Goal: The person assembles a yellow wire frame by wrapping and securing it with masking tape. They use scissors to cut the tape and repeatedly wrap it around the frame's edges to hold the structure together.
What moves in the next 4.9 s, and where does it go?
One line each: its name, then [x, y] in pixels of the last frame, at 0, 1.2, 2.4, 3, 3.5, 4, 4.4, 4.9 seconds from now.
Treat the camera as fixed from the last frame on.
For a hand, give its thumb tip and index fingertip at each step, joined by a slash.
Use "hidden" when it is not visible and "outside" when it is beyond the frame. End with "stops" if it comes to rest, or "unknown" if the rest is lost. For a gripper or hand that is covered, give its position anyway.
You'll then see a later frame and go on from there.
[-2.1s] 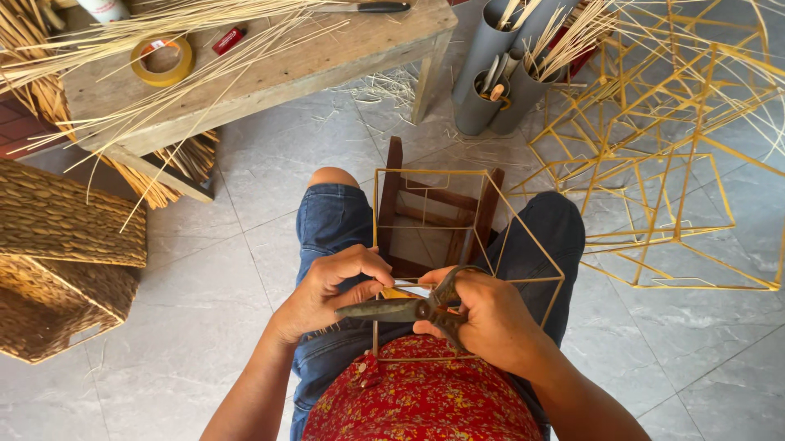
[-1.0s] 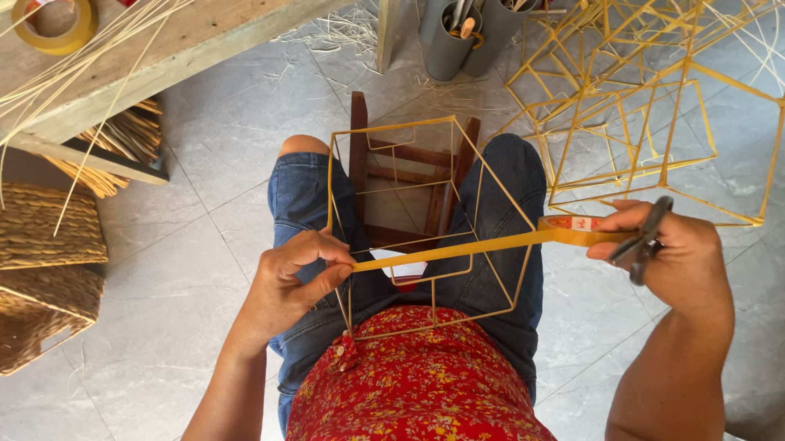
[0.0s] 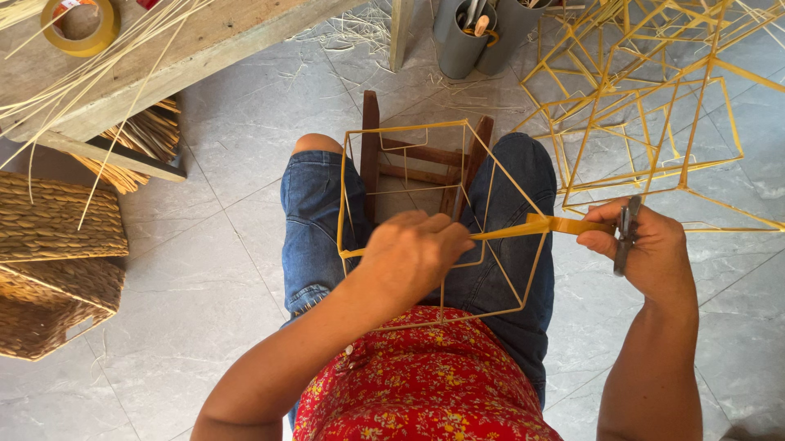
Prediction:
yellow wire frame: [442, 224] [390, 245] [430, 209] [425, 210] [436, 209] [434, 206] [433, 199] [438, 200]
thin yellow tape roll: [570, 225] [503, 232] [343, 234] [613, 218] [621, 207] [596, 204] [590, 197] [583, 203]
large dark metal scissors: [626, 235] [569, 216] [337, 254] [729, 228] [655, 203] [645, 201] [643, 194] [637, 201]
left hand: [470, 249]/[453, 247] [496, 271]/[457, 267] [309, 232]/[310, 221] [310, 238]/[306, 232] [309, 237]/[305, 236] [330, 232]/[333, 219] [450, 209]/[428, 214] [454, 216]/[457, 198]
right hand: [581, 238]/[593, 216] [527, 255]/[521, 225] [334, 269]/[345, 227] [641, 241]/[643, 199] [613, 215]/[630, 190] [602, 207]/[616, 191] [602, 203]/[611, 190] [595, 208]/[603, 195]

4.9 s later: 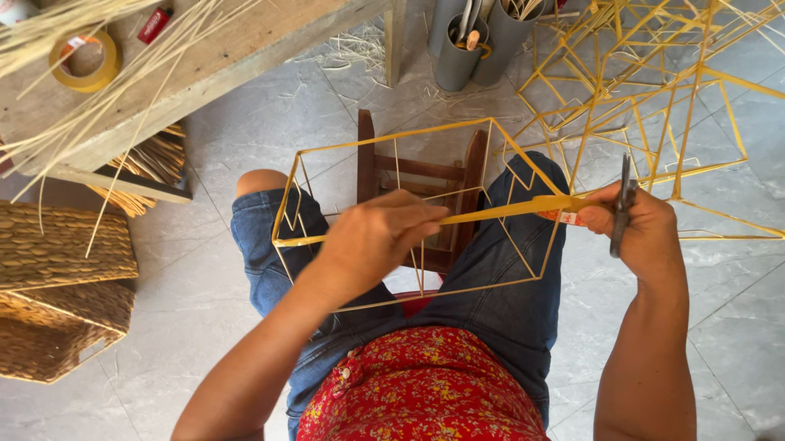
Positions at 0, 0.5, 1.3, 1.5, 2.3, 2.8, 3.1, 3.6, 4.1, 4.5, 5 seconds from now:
yellow wire frame: [417, 214] [413, 213] [438, 169] [414, 173] [420, 175] [424, 173] [427, 168] [413, 163] [354, 188] [415, 204] [434, 212]
thin yellow tape roll: [570, 209] [563, 217] [431, 198] [417, 203] [569, 209] [522, 209] [492, 199] [461, 189] [428, 209] [330, 212] [331, 219]
large dark metal scissors: [623, 206] [611, 229] [453, 232] [452, 201] [628, 206] [604, 211] [578, 231] [554, 222] [493, 213] [363, 203] [344, 206]
left hand: [433, 229]/[436, 211] [554, 211]/[543, 207] [393, 210]/[402, 235] [377, 216]/[374, 204] [383, 232]/[366, 237] [382, 237]/[395, 223] [400, 233]/[385, 230] [496, 224]/[481, 221] [385, 209]/[398, 220] [287, 213]/[304, 244] [294, 218]/[294, 225]
right hand: [582, 214]/[589, 201] [578, 223]/[572, 223] [441, 216]/[455, 192] [422, 220]/[442, 185] [572, 211]/[600, 193] [545, 208]/[559, 196] [538, 234]/[522, 210] [504, 217]/[492, 215] [440, 217]/[431, 213] [342, 223]/[359, 199] [334, 229]/[376, 214]

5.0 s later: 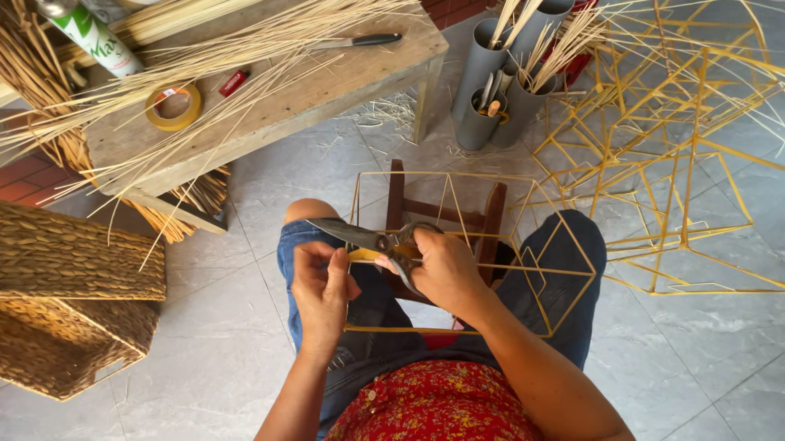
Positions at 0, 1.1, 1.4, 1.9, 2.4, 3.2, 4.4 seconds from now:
thin yellow tape roll: [374, 255] [540, 256] [660, 286] [630, 291] [601, 281] [591, 282] [618, 289]
large dark metal scissors: [386, 244] [612, 234] [755, 297] [668, 296] [644, 286] [640, 282] [679, 294]
left hand: [340, 252]/[337, 259] [356, 276]/[363, 266] [353, 278]/[356, 269] [350, 275]/[351, 269] [366, 285]/[363, 260] [471, 262]/[479, 241] [614, 309]/[594, 299]
right hand: [377, 264]/[413, 253] [569, 255]/[560, 233] [676, 298]/[682, 281] [624, 293]/[644, 282] [607, 284]/[621, 273] [601, 280]/[611, 273] [625, 300]/[630, 293]

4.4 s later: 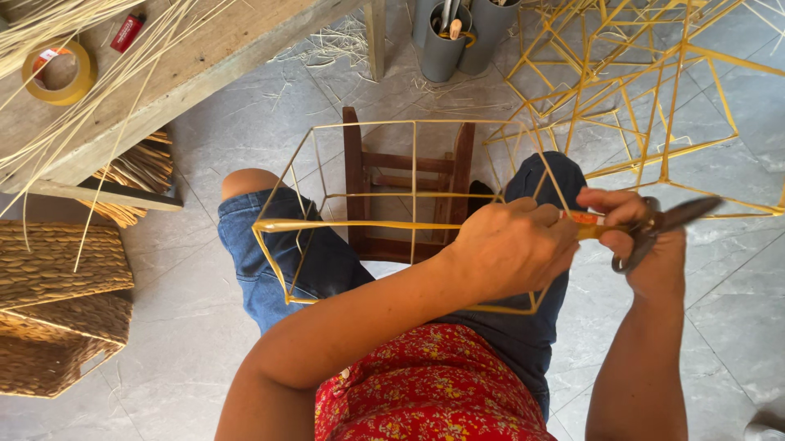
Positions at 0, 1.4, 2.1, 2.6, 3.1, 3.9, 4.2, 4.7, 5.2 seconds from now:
yellow wire frame: [415, 218] [414, 240] [426, 243] [429, 243] [426, 241] [361, 267] [332, 287] [398, 250] [398, 229]
thin yellow tape roll: [586, 225] [554, 308] [592, 274] [576, 264] [573, 268] [500, 278] [446, 258] [362, 235] [331, 242]
large dark metal scissors: [653, 224] [656, 345] [654, 302] [637, 282] [618, 281] [557, 265] [497, 231] [418, 223] [388, 247]
left hand: [575, 250]/[553, 241] [361, 301]/[363, 283] [352, 303]/[348, 301] [372, 294]/[379, 280] [520, 278]/[519, 265] [476, 319]/[444, 319] [406, 295]/[374, 299] [299, 228]/[298, 230] [282, 236]/[287, 226]
right hand: [593, 237]/[600, 227] [605, 379]/[594, 321] [595, 304]/[610, 275] [583, 292]/[596, 263] [572, 291]/[583, 264] [518, 300]/[510, 260] [470, 283]/[463, 241] [366, 246]/[382, 223] [352, 265]/[353, 231]

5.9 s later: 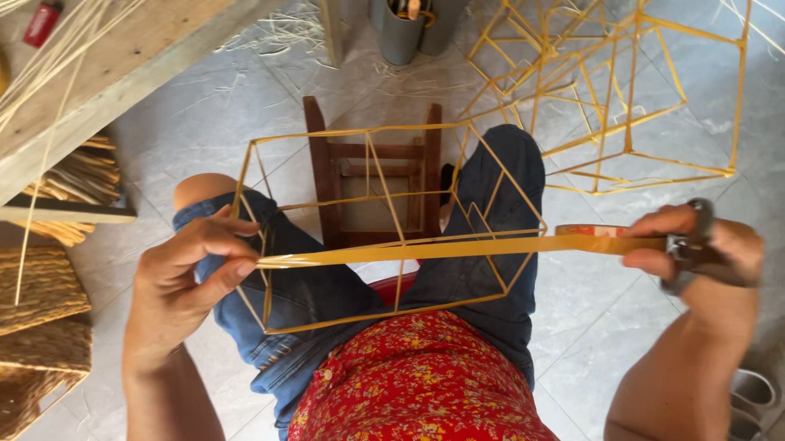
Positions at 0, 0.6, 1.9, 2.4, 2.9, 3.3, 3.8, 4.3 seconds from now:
yellow wire frame: [392, 227] [393, 226] [401, 222] [395, 212] [357, 241] [433, 266] [375, 219] [379, 208]
thin yellow tape roll: [607, 239] [570, 228] [557, 218] [567, 222] [517, 251] [474, 235] [381, 258] [486, 272]
large dark metal scissors: [689, 249] [623, 237] [611, 233] [607, 222] [573, 255] [524, 251] [425, 258] [569, 280]
left hand: [254, 265]/[248, 257] [254, 259]/[247, 266] [447, 220]/[452, 204] [542, 221]/[541, 208] [529, 295]/[489, 290] [449, 276]/[415, 263] [352, 270]/[352, 254] [345, 263]/[346, 249]
right hand: [625, 258]/[644, 229] [569, 243]/[592, 221] [565, 231]/[574, 217] [563, 227]/[566, 221] [555, 268]/[536, 251] [463, 269]/[492, 240] [387, 277]/[396, 256] [514, 301]/[519, 268]

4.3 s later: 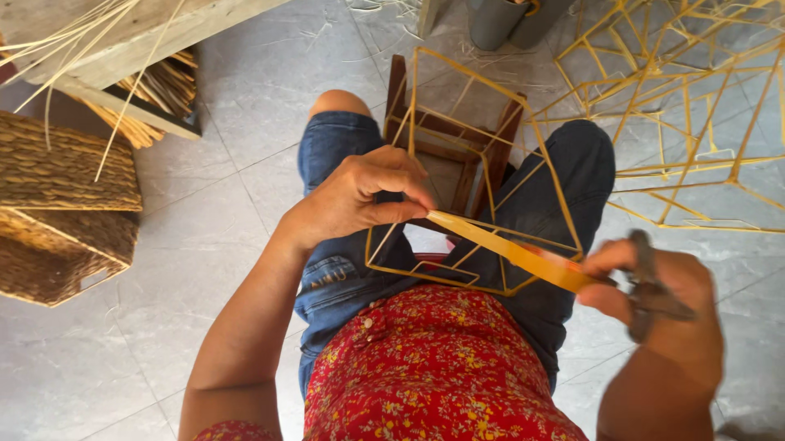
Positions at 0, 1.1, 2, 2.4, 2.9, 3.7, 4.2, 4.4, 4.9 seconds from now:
yellow wire frame: [472, 174] [483, 179] [485, 180] [489, 182] [473, 185] [481, 179] [483, 177] [480, 179] [492, 198]
thin yellow tape roll: [554, 267] [589, 255] [587, 256] [580, 254] [594, 254] [631, 258] [635, 257] [629, 258] [681, 211]
large dark metal scissors: [646, 294] [628, 262] [630, 265] [631, 269] [650, 279] [561, 325] [562, 313] [556, 300] [551, 299]
left hand: [423, 220]/[427, 207] [411, 205]/[425, 199] [561, 249]/[557, 239] [510, 230]/[508, 212] [574, 261]/[576, 252] [586, 254]/[604, 250] [587, 254]/[603, 248] [584, 255]/[601, 249] [633, 232]/[649, 216]
right hand: [578, 303]/[591, 271] [591, 263]/[611, 254] [592, 263]/[604, 254] [592, 263]/[605, 253] [605, 274]/[632, 260] [536, 340]/[536, 347] [538, 325]/[537, 335] [531, 306]/[533, 318] [533, 307]/[526, 322]

